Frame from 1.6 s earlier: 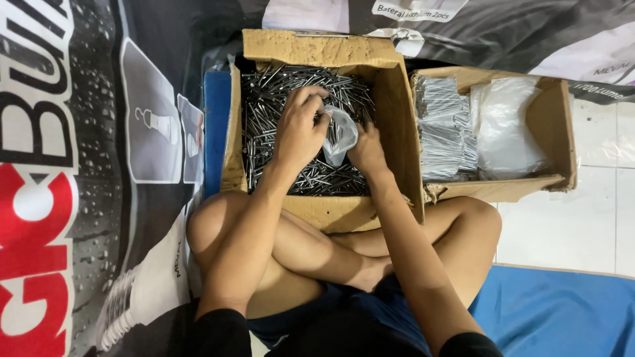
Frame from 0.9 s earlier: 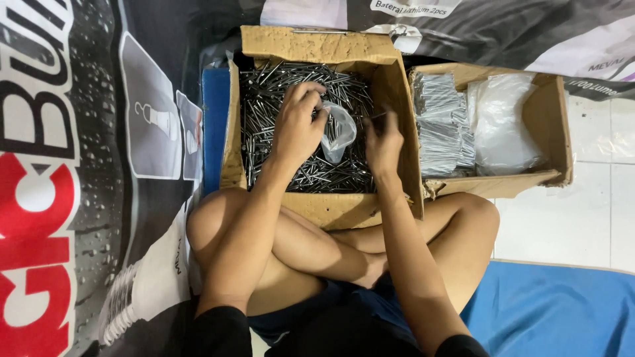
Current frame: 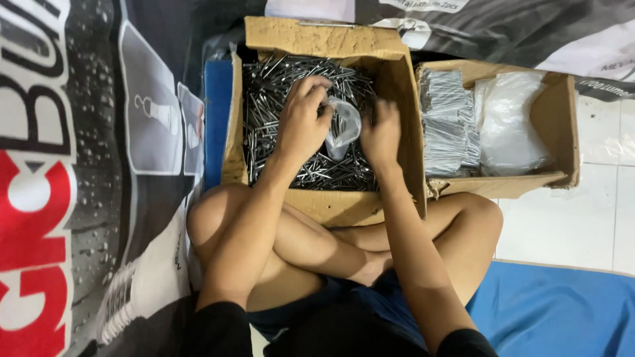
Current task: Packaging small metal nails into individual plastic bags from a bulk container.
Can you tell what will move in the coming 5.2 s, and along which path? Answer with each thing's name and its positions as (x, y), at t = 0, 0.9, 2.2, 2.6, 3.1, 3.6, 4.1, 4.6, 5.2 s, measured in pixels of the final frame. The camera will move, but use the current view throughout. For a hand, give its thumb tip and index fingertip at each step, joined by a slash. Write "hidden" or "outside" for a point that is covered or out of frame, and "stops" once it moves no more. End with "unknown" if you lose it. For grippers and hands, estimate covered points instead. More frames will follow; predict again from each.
right hand: (367, 117)/(376, 102) (349, 127)/(348, 118) (400, 103)/(414, 96) (358, 112)/(354, 106) (356, 135)/(357, 131) (399, 105)/(429, 92) (373, 100)/(375, 95) (353, 137)/(359, 130) (369, 143)/(368, 144)

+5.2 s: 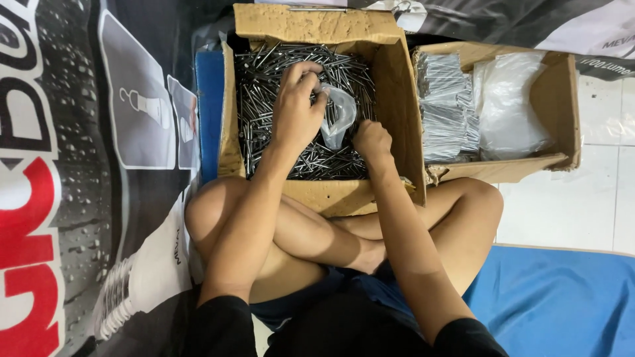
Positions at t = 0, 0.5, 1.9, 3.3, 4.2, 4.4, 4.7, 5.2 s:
metal nail: hidden hidden hidden hidden hidden (374, 107) (376, 103) (482, 123)
right hand: (366, 133)/(365, 135) (435, 90)/(453, 92) (365, 123)/(372, 99) (381, 93)/(378, 86) (364, 122)/(372, 103) (370, 113)/(369, 104) (370, 104)/(368, 93) (534, 139)/(563, 158)

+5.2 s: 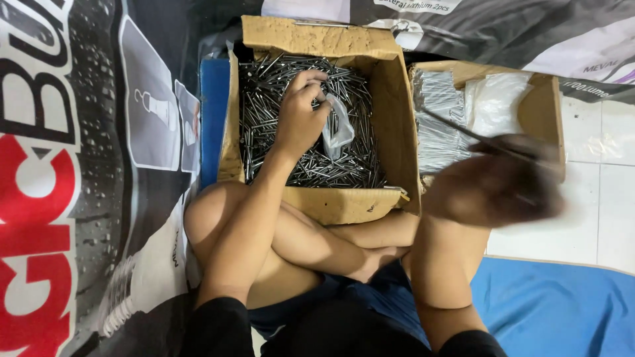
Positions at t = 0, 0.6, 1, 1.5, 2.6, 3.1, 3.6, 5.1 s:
right hand: (524, 152)/(551, 169) (345, 145)/(362, 118) (349, 144)/(352, 134) (359, 136)/(362, 132) (381, 127)/(375, 121) (337, 117)/(342, 105) (365, 110)/(370, 99) (372, 117)/(376, 112)

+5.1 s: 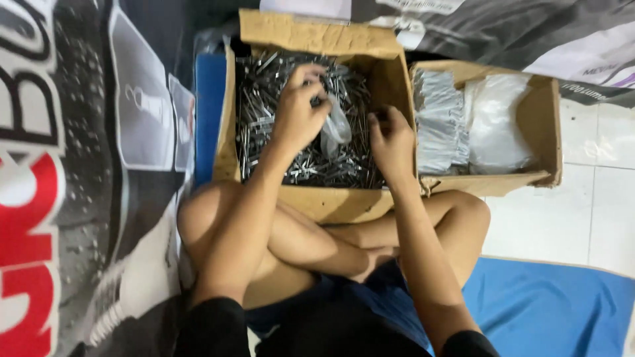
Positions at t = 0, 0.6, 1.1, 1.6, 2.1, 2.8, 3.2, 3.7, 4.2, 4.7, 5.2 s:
small clear plastic bag: (335, 125) (337, 126) (337, 127) (339, 123) (344, 121) (350, 121) (349, 121) (348, 120) (348, 120) (338, 128) (340, 122)
left hand: (332, 101)/(326, 103) (330, 103)/(324, 104) (331, 101)/(324, 105) (340, 138)/(327, 149) (332, 122)/(320, 127) (339, 119)/(333, 121) (339, 120)/(333, 121) (339, 120)/(333, 120) (332, 111)/(331, 117) stops
right hand: (373, 116)/(377, 111) (362, 139)/(373, 160) (339, 143)/(341, 150) (345, 135)/(366, 137) (361, 125)/(369, 136) (352, 148)/(355, 145) (355, 142)/(359, 145) (368, 121)/(370, 118) (500, 64)/(560, 66) (387, 99)/(390, 94) (353, 132)/(362, 132)

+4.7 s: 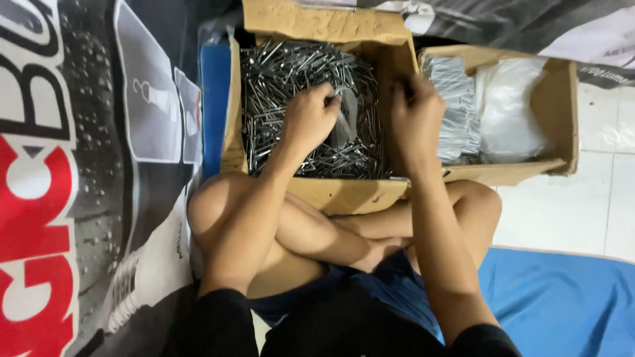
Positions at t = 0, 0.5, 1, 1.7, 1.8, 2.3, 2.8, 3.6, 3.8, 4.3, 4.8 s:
small clear plastic bag: (344, 117) (347, 111) (349, 108) (353, 111) (354, 110) (352, 111) (351, 112) (353, 113) (346, 113) (354, 109) (359, 107)
right hand: (395, 85)/(397, 80) (360, 121)/(369, 120) (366, 105)/(375, 94) (433, 31)/outside (472, 19)/outside (408, 72)/(408, 69) (350, 151)/(354, 147) (600, 64)/outside (351, 126)/(349, 121) (377, 104)/(386, 105) (357, 132)/(358, 129)

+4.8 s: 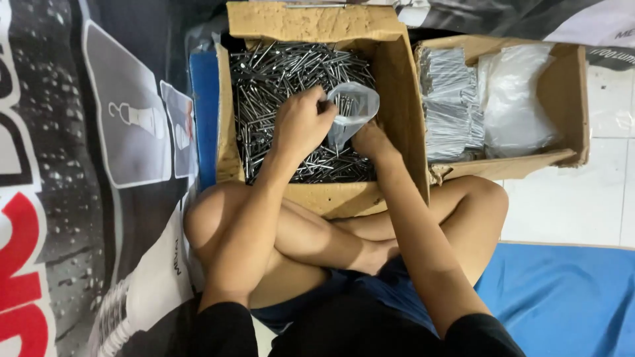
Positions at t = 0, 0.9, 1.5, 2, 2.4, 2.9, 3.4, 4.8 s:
small clear plastic bag: (352, 110) (350, 112) (349, 112) (349, 113) (347, 114) (337, 111) (344, 112) (341, 116)
metal nail: hidden hidden hidden hidden hidden (391, 124) (391, 104) hidden
left hand: (337, 110)/(332, 108) (330, 107)/(327, 109) (335, 109)/(329, 107) (335, 108)/(328, 107) (334, 108)/(328, 107) (321, 104)/(315, 107) (326, 106)/(323, 106) (332, 109)/(324, 111)
right hand: (354, 133)/(355, 129) (535, 37)/(604, 28) (399, 81)/(404, 75) (356, 145)/(361, 141) (365, 129)/(376, 128) (372, 124)/(390, 124) (401, 88)/(425, 70) (361, 154)/(361, 143)

